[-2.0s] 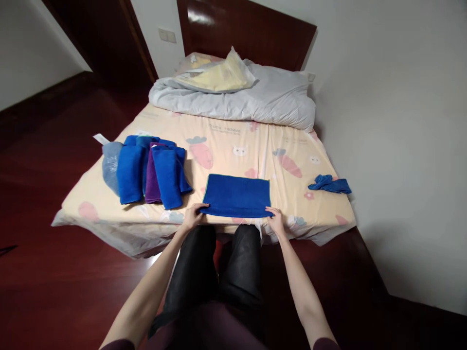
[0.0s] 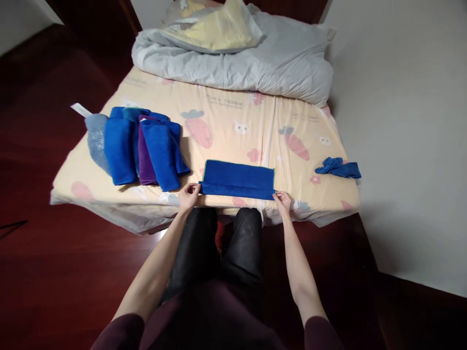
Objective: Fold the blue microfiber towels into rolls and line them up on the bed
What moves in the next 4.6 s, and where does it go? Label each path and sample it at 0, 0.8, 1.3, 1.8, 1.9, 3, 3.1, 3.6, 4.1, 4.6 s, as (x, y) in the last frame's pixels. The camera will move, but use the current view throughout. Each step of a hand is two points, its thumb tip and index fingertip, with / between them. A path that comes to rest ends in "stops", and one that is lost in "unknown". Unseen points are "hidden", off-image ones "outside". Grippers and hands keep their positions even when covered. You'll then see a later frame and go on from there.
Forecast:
left hand: (200, 185)/(198, 186) (212, 196)/(214, 186) (204, 188)/(209, 183) (204, 185)/(205, 182) (203, 184)/(204, 182) (200, 181)/(195, 181) (200, 181)/(195, 181) (200, 182)/(195, 181) (209, 191)/(209, 184) (205, 183)/(206, 181)
right hand: (273, 194)/(277, 194) (265, 201)/(263, 193) (271, 194)/(269, 188) (272, 195)/(270, 191) (272, 196)/(271, 190) (272, 189)/(273, 193) (272, 189)/(274, 193) (275, 189)/(278, 188) (266, 197)/(266, 190) (271, 194)/(268, 187)

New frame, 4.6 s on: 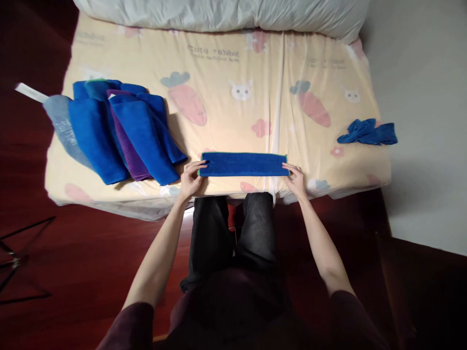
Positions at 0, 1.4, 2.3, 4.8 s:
blue towel with green trim: (244, 165) (243, 171) (246, 167) (186, 120)
left hand: (207, 171)/(208, 168) (201, 166)/(198, 164) (226, 164)/(220, 171) (168, 127)/(143, 102)
right hand: (285, 175)/(281, 168) (285, 171)/(290, 167) (261, 175)/(258, 163) (147, 156)/(161, 145)

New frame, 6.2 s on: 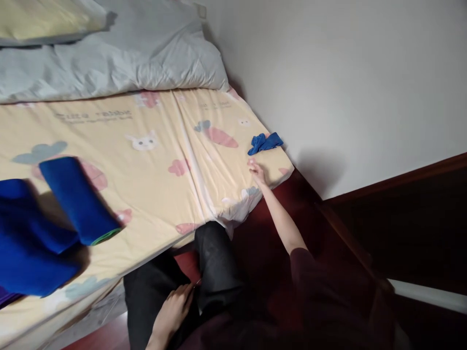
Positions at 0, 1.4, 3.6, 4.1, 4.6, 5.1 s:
plain blue microfiber towel: (265, 143) (219, 220) (152, 337) (175, 239) (179, 199) (228, 197)
left hand: (190, 293)/(197, 286) (155, 325)/(167, 304) unknown
right hand: (249, 169)/(250, 164) (186, 287)/(169, 294) (267, 258)/(262, 261) (289, 184)/(283, 183) (316, 165)/(308, 163) (323, 151)/(321, 149)

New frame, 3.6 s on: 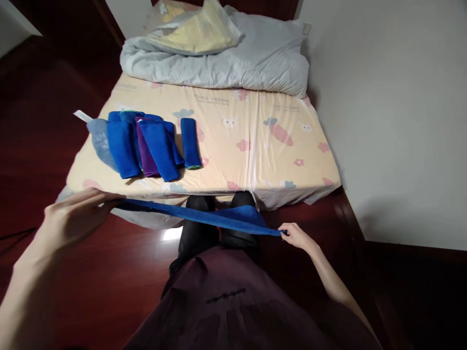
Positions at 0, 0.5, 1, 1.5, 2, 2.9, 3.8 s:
plain blue microfiber towel: (208, 218) (234, 179) (248, 156) (274, 171) (276, 130) (257, 157) (258, 160)
left hand: (113, 200)/(124, 199) (147, 149)/(143, 142) (159, 117)/(150, 110) (199, 126)/(187, 123) (210, 87)/(204, 88) (209, 175)/(213, 175) (243, 162)/(242, 154)
right hand: (282, 233)/(277, 234) (326, 181)/(321, 179) (360, 174)/(353, 170) (375, 167)/(374, 165) (365, 125)/(360, 123) (314, 179)/(308, 177) (254, 159)/(251, 152)

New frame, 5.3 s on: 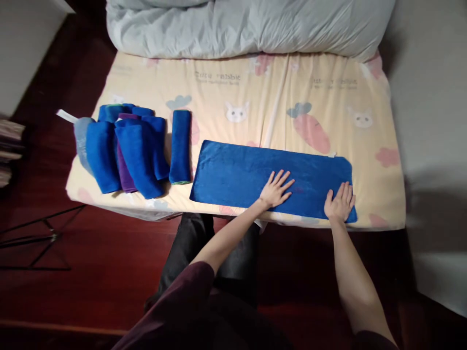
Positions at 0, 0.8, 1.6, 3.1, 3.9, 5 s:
left hand: (292, 192)/(295, 179) (217, 150)/(212, 139) (217, 149)/(214, 136) (211, 190)/(211, 176) (218, 257)/(214, 265) (272, 169)/(277, 163)
right hand: (333, 192)/(344, 181) (340, 183)/(348, 177) (301, 171)/(303, 159) (335, 204)/(343, 193) (260, 251)/(260, 245) (272, 205)/(270, 206)

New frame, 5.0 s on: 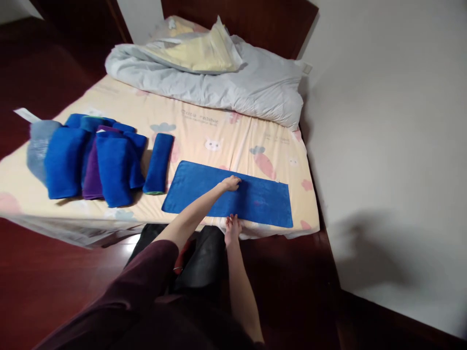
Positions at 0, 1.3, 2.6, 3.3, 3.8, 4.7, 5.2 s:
plain blue microfiber towel: (232, 195) (232, 194) (269, 165) (261, 172) (203, 233) (208, 152) (208, 185)
left hand: (237, 186)/(241, 183) (245, 173)/(246, 171) (253, 88)/(258, 78) (217, 72)/(208, 62) (113, 193)/(125, 174) (161, 153)/(162, 148) (175, 208)/(173, 202)
right hand: (236, 213)/(234, 215) (237, 218)/(235, 216) (360, 188)/(342, 183) (365, 168)/(361, 161) (285, 223)/(288, 210) (244, 177)/(248, 173) (226, 213)/(230, 213)

